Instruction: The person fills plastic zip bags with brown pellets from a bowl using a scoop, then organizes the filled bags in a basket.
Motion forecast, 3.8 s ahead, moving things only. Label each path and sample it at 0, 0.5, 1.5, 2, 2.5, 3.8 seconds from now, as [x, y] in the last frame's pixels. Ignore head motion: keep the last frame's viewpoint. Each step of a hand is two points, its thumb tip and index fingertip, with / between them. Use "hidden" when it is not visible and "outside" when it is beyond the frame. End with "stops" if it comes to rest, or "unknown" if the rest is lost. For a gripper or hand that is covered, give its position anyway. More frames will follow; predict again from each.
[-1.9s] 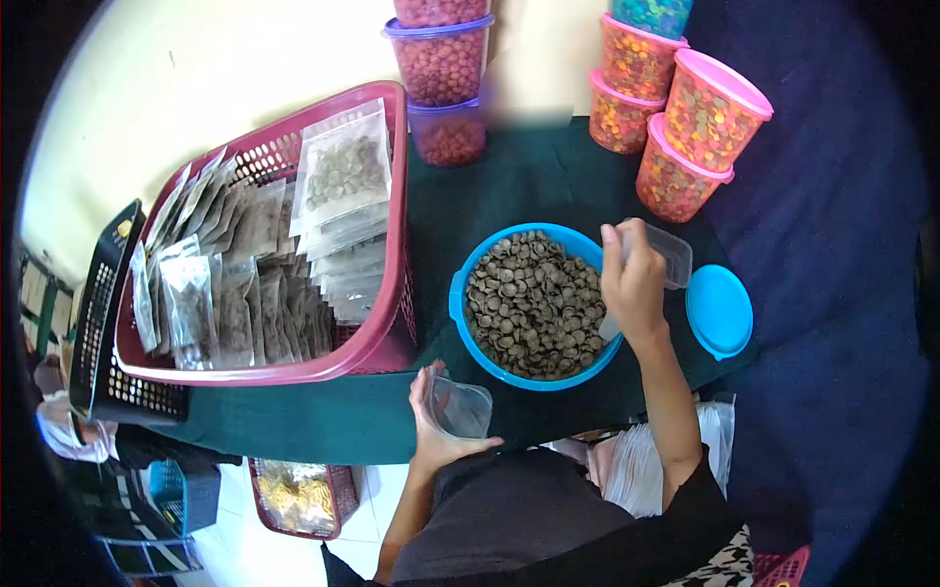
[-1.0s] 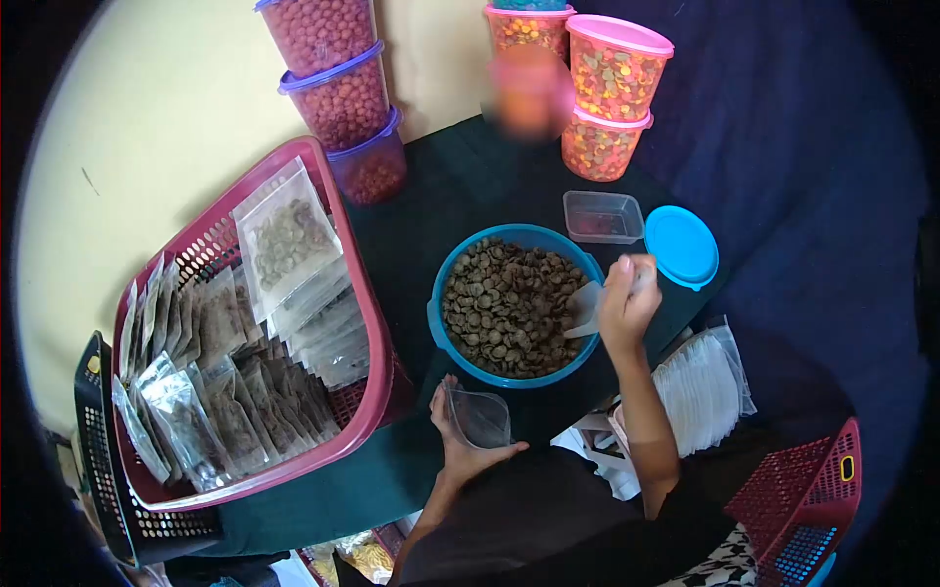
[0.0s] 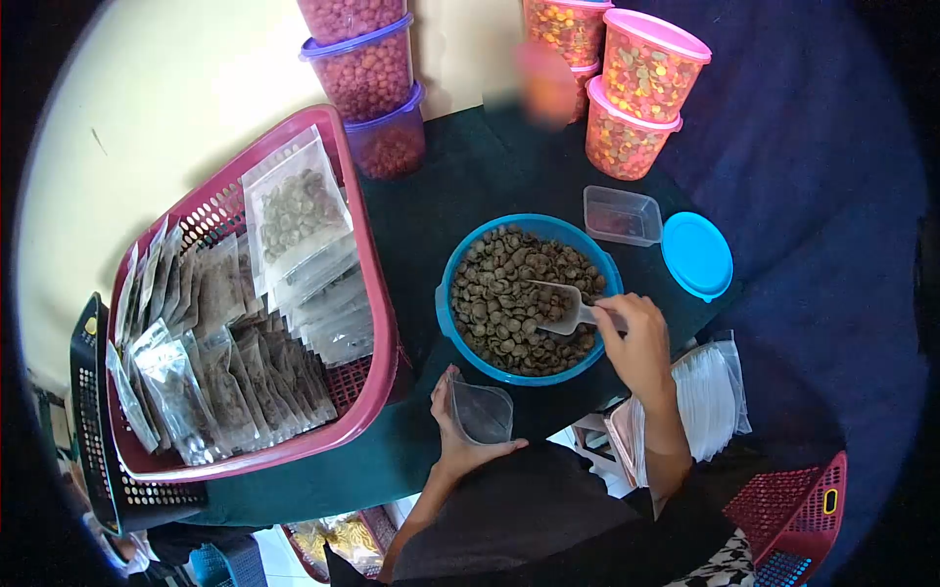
translucent plastic scoop: [570, 310] [585, 304] [587, 316] [585, 317] [537, 389] [586, 251]
right hand: [600, 315]/[608, 309] [485, 342]/[471, 311] [605, 334]/[615, 282] [603, 349]/[618, 315] [581, 411]/[577, 363] [608, 260]/[622, 234]

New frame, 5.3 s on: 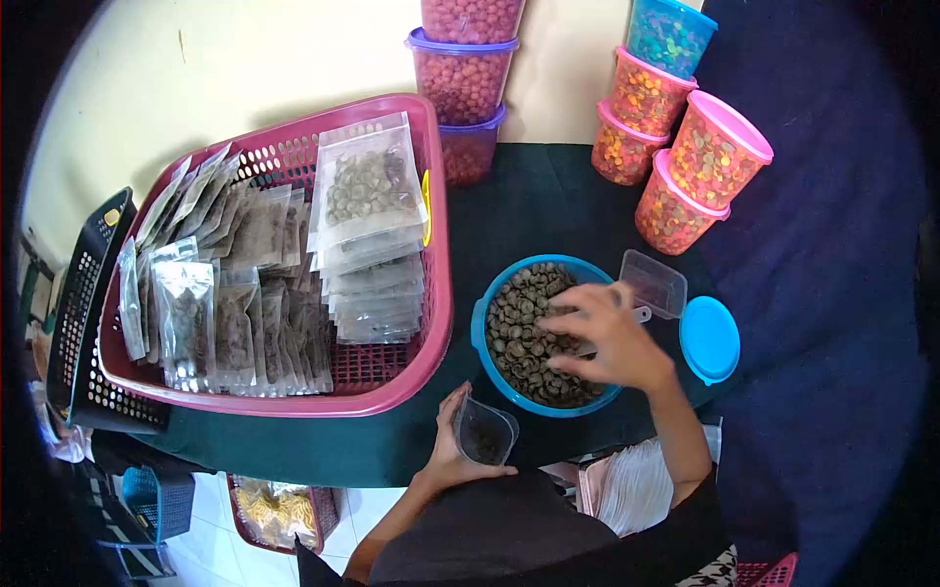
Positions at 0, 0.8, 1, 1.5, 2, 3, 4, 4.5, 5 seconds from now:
translucent plastic scoop: [623, 314] [583, 327] [592, 324] [582, 344] [532, 414] [609, 359] [565, 353] [555, 352] [562, 335]
right hand: [557, 367]/[551, 327] [599, 325]/[602, 314] [618, 315]/[625, 305] [609, 329]/[616, 342] [559, 395]/[573, 400] [630, 342]/[636, 344] [586, 340]/[591, 354] [572, 340]/[575, 352] [585, 325]/[587, 340]

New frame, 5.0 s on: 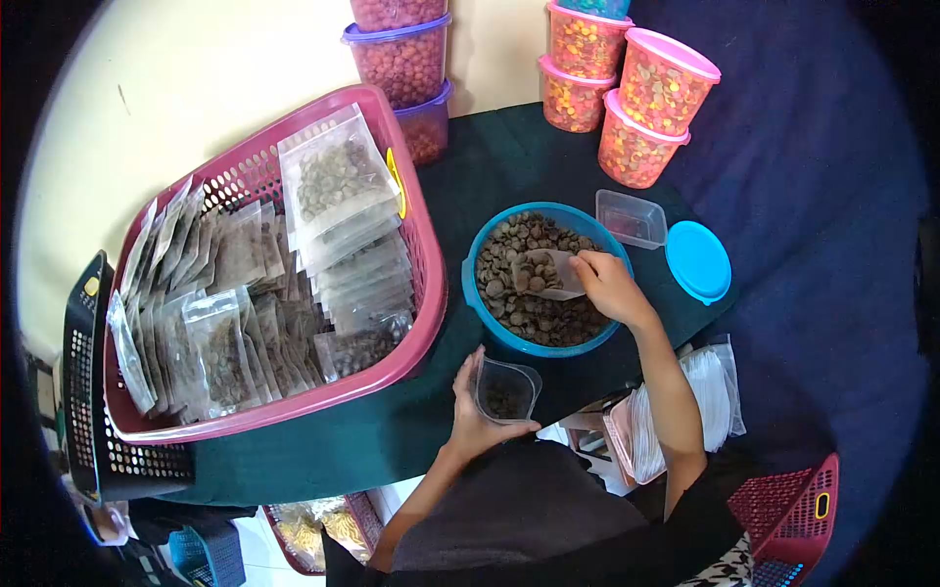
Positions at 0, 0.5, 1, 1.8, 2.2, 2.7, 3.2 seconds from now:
translucent plastic scoop: [554, 273] [550, 335] [556, 312] [580, 270] [589, 266] [590, 259] [592, 222]
clear plastic zip bag: [505, 390] [506, 392] [506, 391] [446, 418] [426, 424] [449, 413] [459, 412]
left hand: [534, 428]/[468, 357] [537, 425]/[468, 357] [538, 425]/[466, 357] [432, 467]/[408, 421] [385, 454]/[397, 425] [394, 429]/[414, 401] [439, 438]/[423, 411]
right hand: [574, 260]/[580, 275] [570, 306]/[583, 312] [588, 297]/[591, 290] [600, 271]/[610, 258] [614, 270]/[623, 245] [627, 265]/[628, 246] [628, 225]/[621, 207]

